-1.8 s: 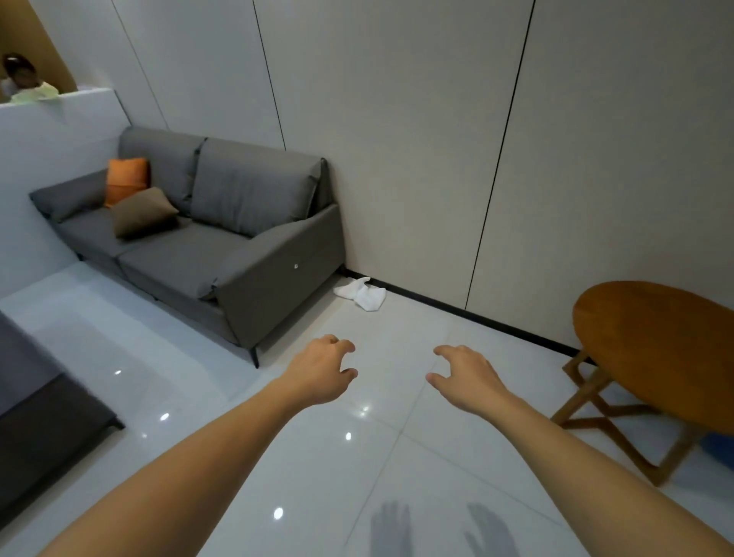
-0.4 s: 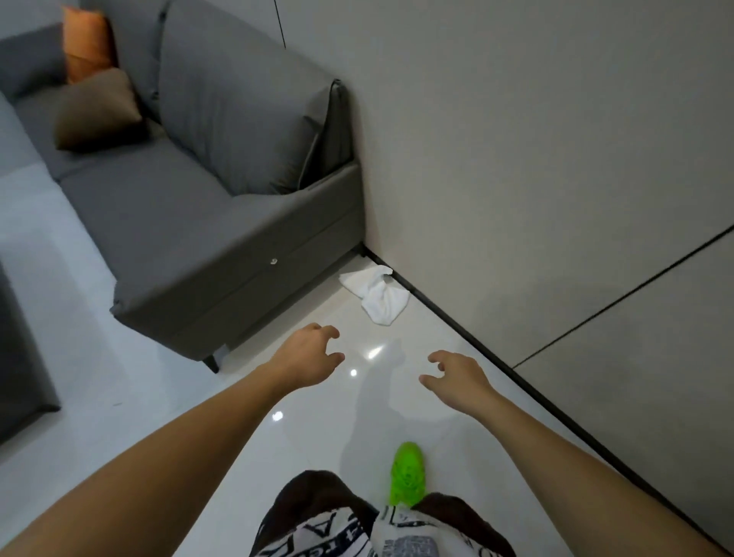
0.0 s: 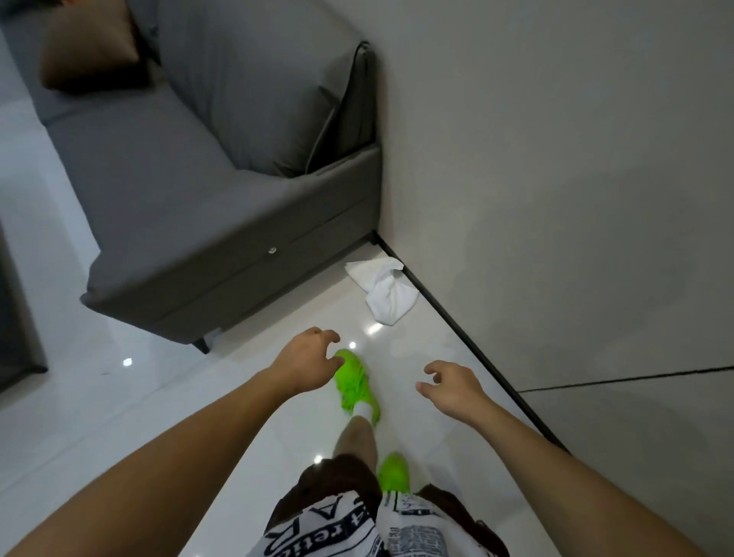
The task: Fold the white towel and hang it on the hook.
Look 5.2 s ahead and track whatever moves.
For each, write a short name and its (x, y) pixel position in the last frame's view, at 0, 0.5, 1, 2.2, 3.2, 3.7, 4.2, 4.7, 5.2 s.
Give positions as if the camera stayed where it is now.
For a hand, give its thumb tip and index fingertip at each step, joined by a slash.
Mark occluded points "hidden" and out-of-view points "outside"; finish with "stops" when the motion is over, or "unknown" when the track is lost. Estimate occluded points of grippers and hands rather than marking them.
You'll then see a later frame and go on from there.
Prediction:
white towel: (384, 288) (384, 288) (384, 288) (387, 273) (566, 274) outside hidden hidden hidden
left hand: (343, 356)/(336, 336) (333, 262)/(329, 260) (346, 290)/(342, 291) (366, 275)/(363, 275) outside/(700, 271) unknown
right hand: (416, 384)/(426, 370) (403, 275)/(412, 276) (392, 270)/(397, 270) (400, 276)/(399, 278) outside outside unknown

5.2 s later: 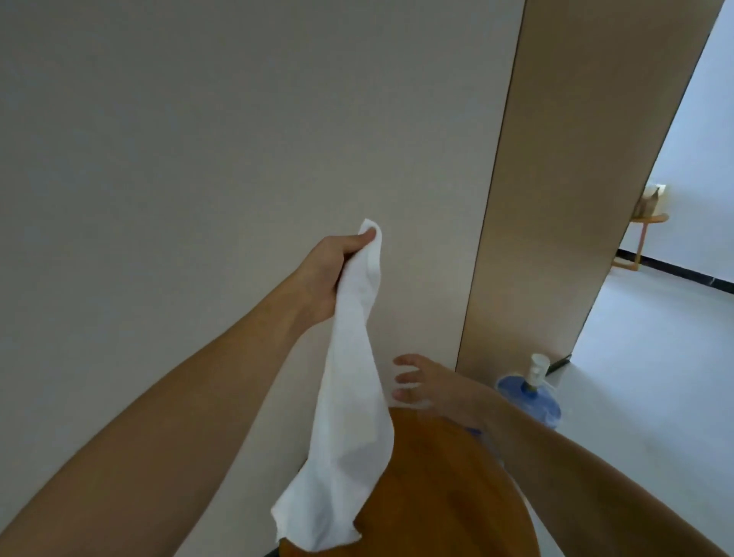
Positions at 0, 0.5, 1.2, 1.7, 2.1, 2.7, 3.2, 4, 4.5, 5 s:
white towel: (347, 402) (369, 421) (332, 311) (398, 376) (464, 544) outside (408, 546) (422, 556) outside hidden
left hand: (375, 234)/(383, 254) (320, 221)/(336, 243) (191, 162)/(203, 178) (283, 350)/(295, 352) outside outside (317, 528)/(318, 534) outside outside unknown
right hand: (385, 396)/(391, 366) (411, 378)/(393, 382) (404, 165)/(400, 169) (488, 299)/(475, 299) (558, 478)/(544, 471) (489, 485)/(494, 481) (438, 457)/(438, 459) outside outside outside

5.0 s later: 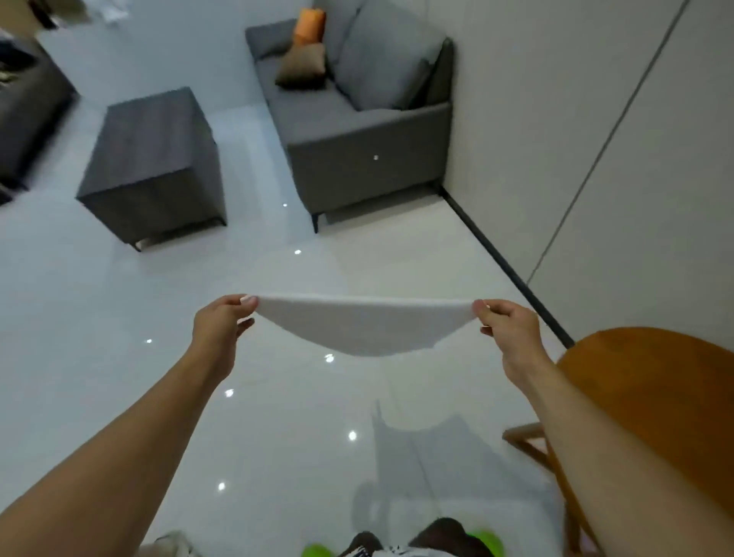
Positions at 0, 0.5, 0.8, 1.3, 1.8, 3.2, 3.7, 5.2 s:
white towel: (367, 323) (8, 393) outside outside outside hidden hidden hidden
left hand: (254, 302)/(255, 298) outside outside outside unknown
right hand: (476, 303)/(473, 308) (146, 236)/(142, 250) outside outside outside unknown

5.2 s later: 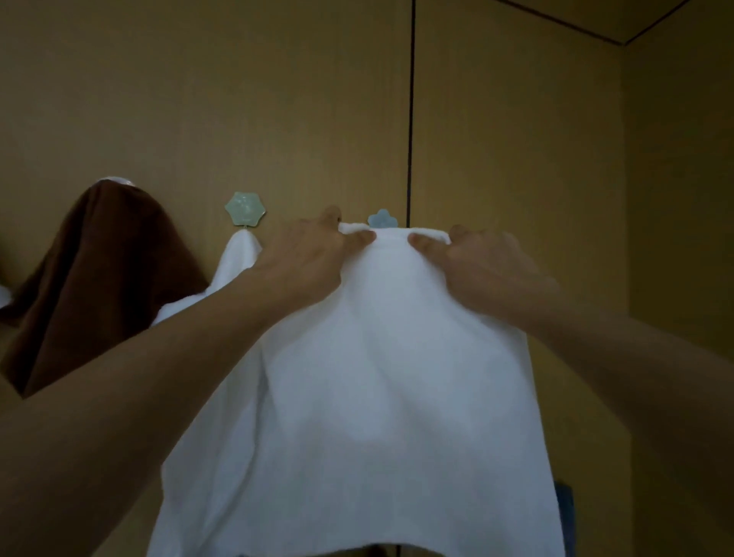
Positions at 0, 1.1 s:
white towel: (396, 396) (399, 414)
left hand: (333, 248)/(372, 221) (374, 302)/(369, 327)
right hand: (441, 251)/(408, 222) (403, 319)/(387, 328)

